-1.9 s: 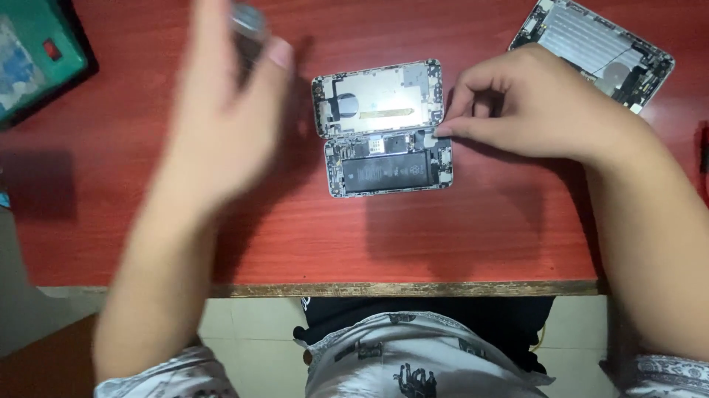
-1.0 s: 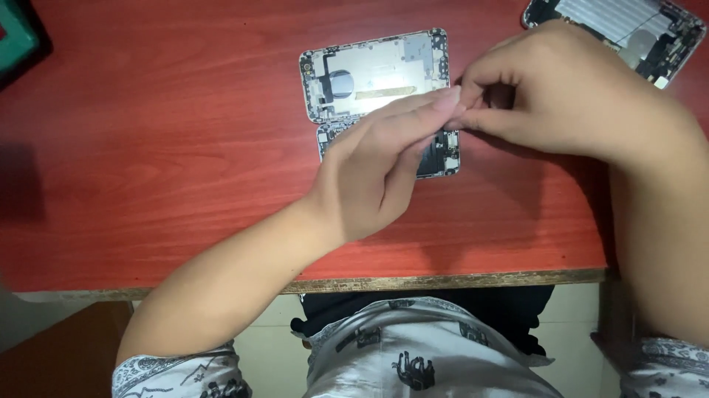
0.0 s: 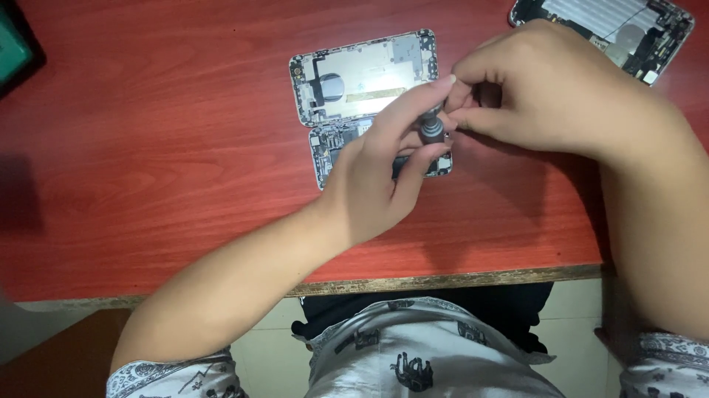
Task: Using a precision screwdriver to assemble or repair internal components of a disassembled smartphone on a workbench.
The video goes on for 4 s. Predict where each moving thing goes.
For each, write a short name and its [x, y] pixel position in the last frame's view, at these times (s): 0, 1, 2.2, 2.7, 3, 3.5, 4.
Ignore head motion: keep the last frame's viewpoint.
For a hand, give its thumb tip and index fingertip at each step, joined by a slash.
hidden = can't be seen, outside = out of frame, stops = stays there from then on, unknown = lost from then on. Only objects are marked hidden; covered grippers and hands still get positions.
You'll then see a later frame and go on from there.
gray precision screwdriver: [431, 126] [436, 140] [413, 114] [368, 77] [372, 78] [363, 76] [369, 78]
left hand: [433, 146]/[441, 86] [436, 157]/[457, 104] [431, 145]/[424, 78] [394, 103]/[323, 27] [397, 105]/[328, 23] [391, 103]/[318, 22] [397, 106]/[325, 26]
right hand: [456, 118]/[474, 121] [458, 121]/[469, 123] [449, 122]/[459, 116] [429, 121]/[436, 119] [422, 131]/[428, 122] [433, 103]/[432, 106] [418, 125]/[427, 118]

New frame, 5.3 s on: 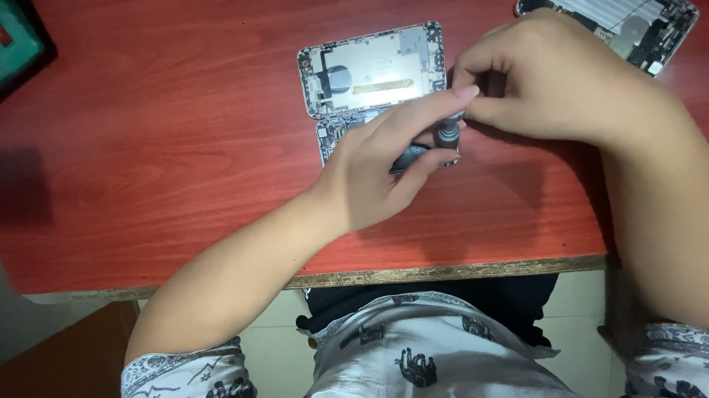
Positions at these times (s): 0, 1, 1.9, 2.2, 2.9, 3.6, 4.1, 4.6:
gray precision screwdriver: [448, 130] [454, 170] [418, 108] [368, 73] [319, 56] [294, 14] outside outside
left hand: [444, 151]/[462, 98] [412, 190]/[489, 180] [432, 129]/[410, 66] [398, 95]/[329, 26] [344, 69]/[244, 17] outside outside outside
right hand: [471, 102]/[472, 105] [463, 112]/[459, 108] [443, 114]/[459, 112] [434, 109]/[438, 105] [486, 17]/[487, 36] [381, 70]/[401, 61] [370, 82]/[385, 69] [373, 74]/[388, 66]

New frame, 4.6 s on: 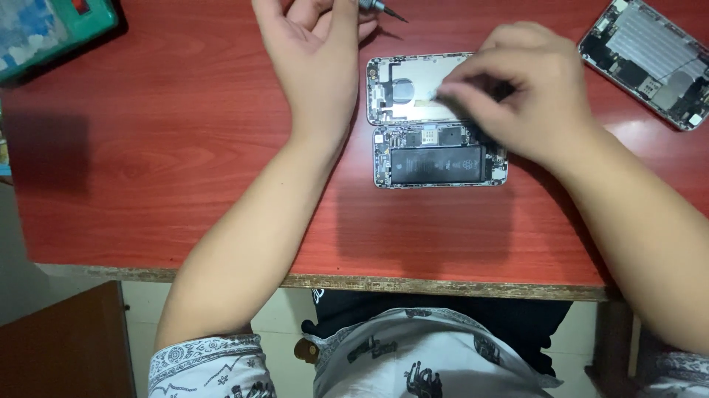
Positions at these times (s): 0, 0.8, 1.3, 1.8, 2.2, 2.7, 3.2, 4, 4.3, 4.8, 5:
gray precision screwdriver: [371, 6] [432, 32] [443, 38] [437, 32] [444, 39] [455, 51] [488, 102] [511, 112] [517, 121] [547, 138] [535, 155]
left hand: outside [442, 51]/[421, 0] [454, 60]/[431, 1] [450, 51]/outside [451, 58]/outside [459, 71]/[452, 3] [486, 117]/[491, 51] [507, 133]/[528, 78] [512, 136]/[535, 86] [520, 125]/[556, 131] [559, 152]/[557, 153]
right hand: [433, 91]/[449, 86] [492, 48]/[496, 57] [488, 55]/[488, 61] [449, 91]/[461, 82] [454, 85]/[468, 83] [456, 90]/[469, 91] [512, 86]/[527, 92] [519, 121]/[537, 125] [521, 119]/[541, 123] [519, 124]/[538, 126] [530, 129]/[541, 132]

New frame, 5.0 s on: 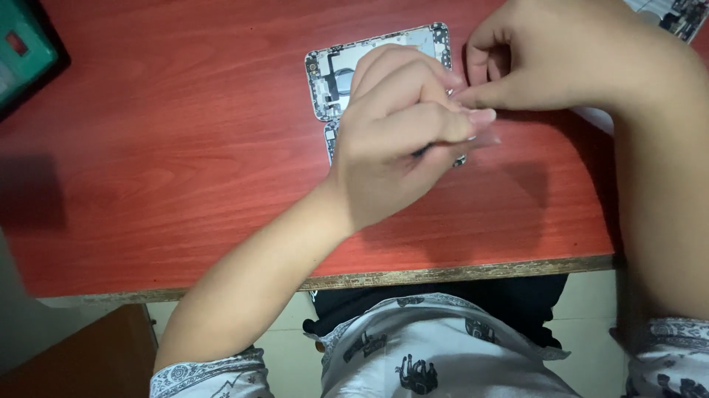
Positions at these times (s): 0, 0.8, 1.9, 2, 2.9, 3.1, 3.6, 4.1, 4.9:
gray precision screwdriver: [470, 137] [466, 127] [319, 5] [310, 6] [368, 28] [364, 23] [360, 25] [362, 27] [363, 32]
left hand: [493, 131]/[491, 132] [481, 116]/[473, 128] [352, 34]/outside [327, 21]/outside [391, 47]/outside [390, 46]/outside [389, 46]/outside [389, 50]/outside [390, 56]/outside
right hand: [487, 103]/[499, 105] [474, 104]/[489, 103] [447, 97]/[488, 94] [444, 74]/[471, 73] [432, 62]/[430, 59] [417, 79]/[418, 71] [402, 80]/[415, 77] [403, 79]/[415, 79] [405, 87]/[415, 79]

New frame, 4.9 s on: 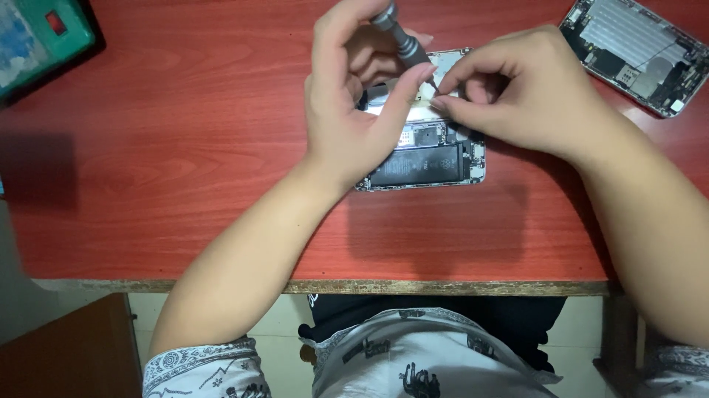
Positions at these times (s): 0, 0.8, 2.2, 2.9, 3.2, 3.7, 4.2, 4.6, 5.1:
gray precision screwdriver: [409, 48] [428, 59] [423, 58] [418, 57] [422, 60] [482, 122] [485, 126] [488, 127] [496, 139]
left hand: [429, 72]/[382, 5] [440, 80]/[420, 9] [437, 79]/[413, 9] [439, 82]/[403, 9] [440, 86]/[399, 14] [489, 142]/[491, 85] [489, 142]/[501, 92] [484, 144]/[505, 97] [478, 148]/[527, 162]
right hand: [433, 103]/[443, 96] [440, 106]/[452, 107] [432, 108]/[441, 102] [446, 103]/[448, 91] [486, 57]/[526, 79] [496, 123]/[516, 129] [503, 122]/[531, 130] [504, 122]/[526, 129] [494, 131]/[520, 135]

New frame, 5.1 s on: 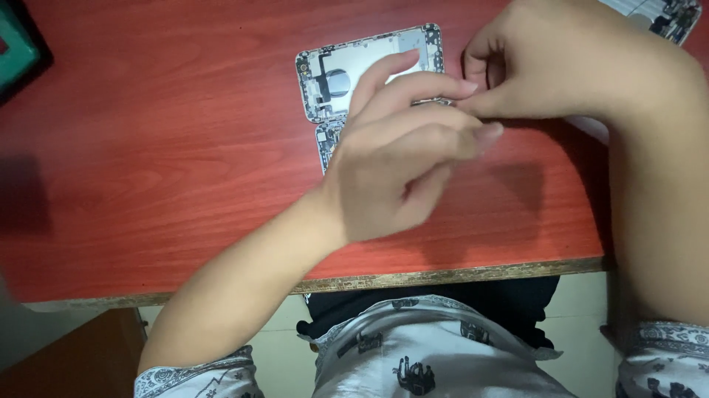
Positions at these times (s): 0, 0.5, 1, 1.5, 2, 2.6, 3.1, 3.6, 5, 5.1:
gray precision screwdriver: [459, 121] [468, 134] [477, 148] [358, 22] [347, 16] [344, 16] [340, 14] [350, 18] [416, 85] [415, 85]
left hand: [441, 132]/[489, 144] [489, 147]/[477, 147] [451, 129]/[479, 153] [380, 51]/outside [367, 37]/outside [372, 38]/outside [365, 34]/[313, 1] [375, 43]/outside [433, 108]/[428, 45] [432, 108]/[428, 47]
right hand: [465, 110]/[492, 113] [469, 112]/[490, 111] [467, 111]/[496, 112] [454, 117]/[503, 110] [427, 54]/[427, 51] [393, 86]/[403, 68] [397, 77]/[400, 71] [391, 72]/[399, 72] [452, 101]/[494, 101] [452, 100]/[497, 103]

